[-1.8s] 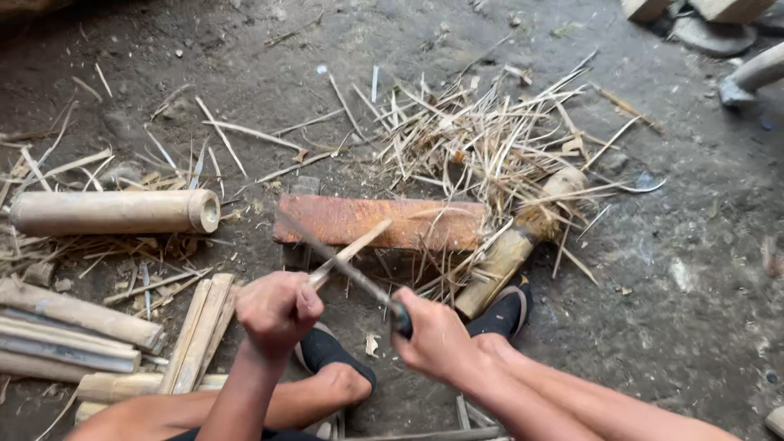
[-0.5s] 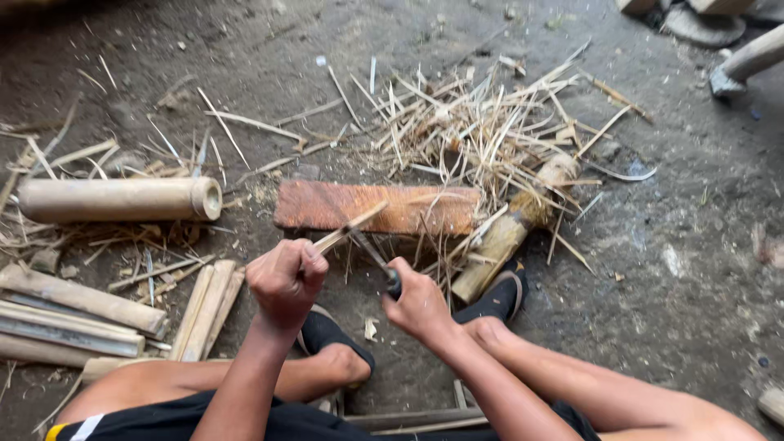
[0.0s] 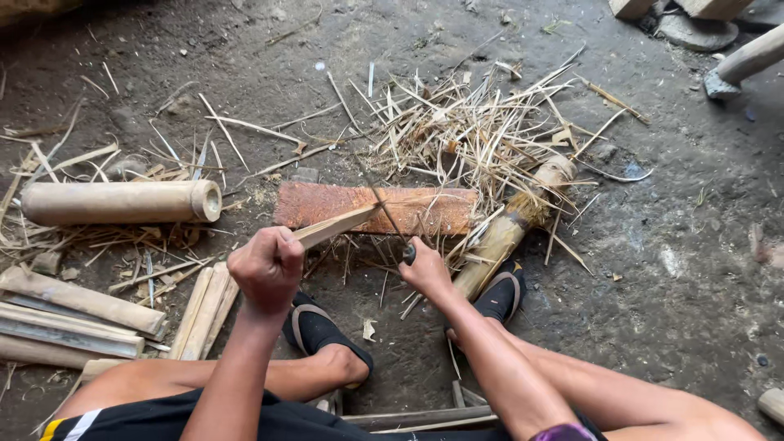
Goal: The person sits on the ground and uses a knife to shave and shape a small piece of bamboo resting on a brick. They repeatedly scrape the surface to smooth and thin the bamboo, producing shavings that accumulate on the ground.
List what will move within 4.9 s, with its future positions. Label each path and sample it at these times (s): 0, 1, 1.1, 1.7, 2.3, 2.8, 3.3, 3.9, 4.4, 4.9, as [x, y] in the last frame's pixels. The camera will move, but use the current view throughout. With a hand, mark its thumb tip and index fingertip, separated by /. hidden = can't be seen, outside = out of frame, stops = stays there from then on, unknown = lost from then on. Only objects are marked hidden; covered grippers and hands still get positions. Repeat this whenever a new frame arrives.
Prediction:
long knife with dark handle: [386, 211] [387, 218] [390, 225] [345, 214] [375, 230] [318, 204] [344, 204] [351, 201] [359, 214] [415, 241]
split bamboo slat: [328, 228] [333, 218] [333, 216] [321, 218] [319, 227] [312, 210] [296, 200] [291, 196] [289, 197] [339, 275]
left hand: [286, 227]/[288, 238] [311, 196]/[306, 206] [312, 190]/[311, 186] [302, 211]/[286, 209] [321, 228]/[289, 214] [305, 203]/[279, 202] [259, 188]/[245, 196] [295, 191]/[271, 190] [266, 178]/[247, 184] [348, 232]/[361, 237]
right hand: [397, 261]/[407, 249] [404, 271]/[412, 260] [400, 287]/[408, 277] [361, 288]/[371, 273] [390, 291]/[398, 279] [349, 277]/[358, 262] [360, 264]/[368, 249] [376, 268]/[381, 249] [379, 273]/[386, 262] [417, 288]/[421, 280]

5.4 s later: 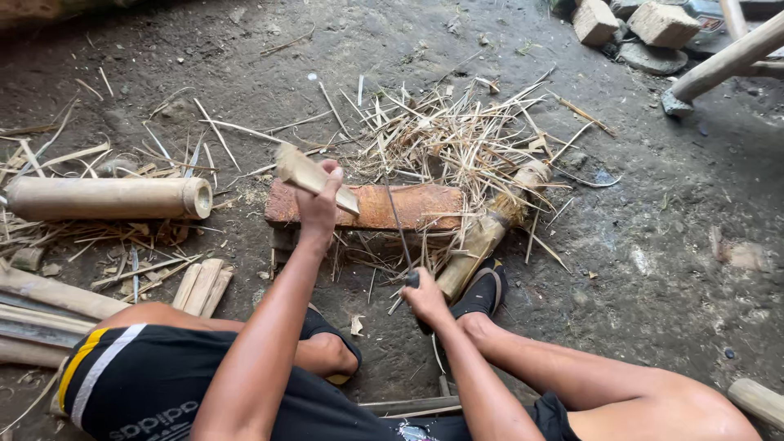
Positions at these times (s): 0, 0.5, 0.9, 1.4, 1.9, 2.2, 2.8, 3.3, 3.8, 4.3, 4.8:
long knife with dark handle: [401, 233] [335, 243] [355, 237] [357, 236] [295, 234] [342, 242] [391, 248] [354, 263] [363, 252] [361, 248] [382, 229]
split bamboo slat: [316, 179] [301, 212] [293, 205] [296, 210] [298, 215] [294, 209] [325, 230] [332, 224] [324, 228] [318, 226] [310, 226]
left hand: [339, 166]/[331, 155] [259, 201]/[255, 197] [245, 198]/[245, 194] [235, 198]/[256, 197] [225, 202]/[246, 200] [226, 201]/[245, 199] [306, 239]/[300, 235] [301, 249]/[302, 254] [284, 244]/[280, 258] [279, 242]/[276, 256] [264, 231]/[264, 250]
right hand: [405, 289]/[412, 278] [346, 287]/[356, 271] [359, 277]/[366, 266] [360, 280]/[367, 269] [341, 282]/[347, 267] [360, 280]/[367, 270] [399, 290]/[412, 284] [373, 305]/[379, 294] [387, 282]/[392, 266] [374, 283]/[382, 271] [390, 260]/[402, 252]

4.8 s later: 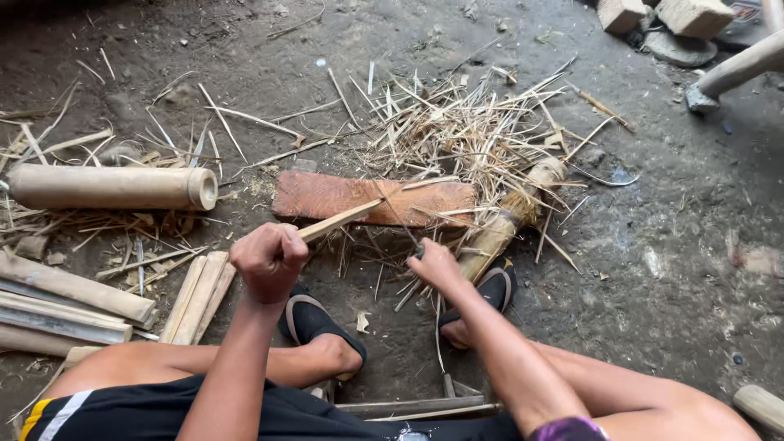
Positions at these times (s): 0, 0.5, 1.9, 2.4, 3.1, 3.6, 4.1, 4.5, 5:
long knife with dark handle: [399, 220] [394, 221] [337, 184] [374, 188] [353, 181] [397, 212] [390, 210] [392, 205] [395, 203]
split bamboo slat: [336, 220] [332, 214] [313, 177] [321, 162] [325, 159] [326, 158] [329, 167] [325, 156] [302, 142]
left hand: [289, 225]/[288, 244] [285, 205]/[288, 232] [321, 181]/[300, 173] [311, 160]/[295, 161] [321, 149]/[302, 148] [305, 139]/[297, 142] [322, 137]/[307, 144] [318, 132]/[300, 139] [322, 131]/[280, 133]
right hand: [406, 253]/[419, 245] [397, 258]/[408, 258] [369, 278]/[380, 267] [382, 250]/[395, 245] [381, 272]/[389, 263] [404, 261]/[415, 257] [390, 256]/[400, 254] [390, 252]/[401, 248] [394, 249]/[405, 248]

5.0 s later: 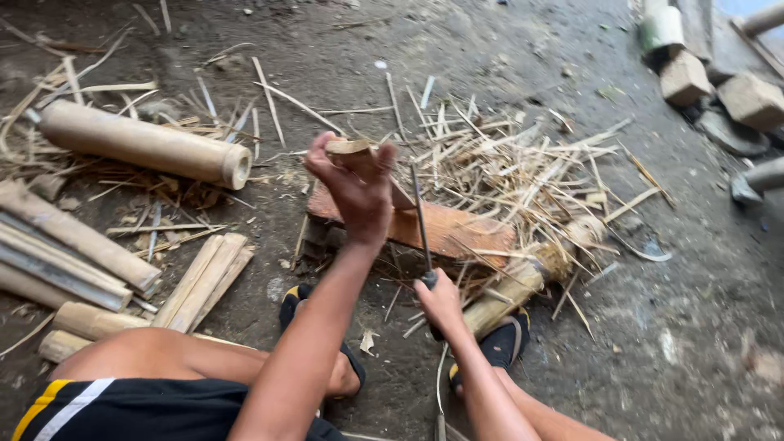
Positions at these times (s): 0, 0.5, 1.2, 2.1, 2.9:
long knife with dark handle: [423, 230] [266, 236] [265, 199] [426, 204] [505, 234]
split bamboo slat: [371, 172] [171, 244] [133, 318] stops
thick pale bamboo tube: [146, 145] [146, 145] [146, 145] [359, 206] [466, 232]
left hand: [387, 159]/[339, 147] [191, 253]/[165, 237] [220, 180]/[196, 200] [317, 195]/[332, 200] [477, 251]/[464, 184]
right hand: [413, 278]/[423, 279] [284, 294]/[295, 291] [269, 259]/[281, 263] [414, 255]/[431, 254] [473, 301]/[485, 292]

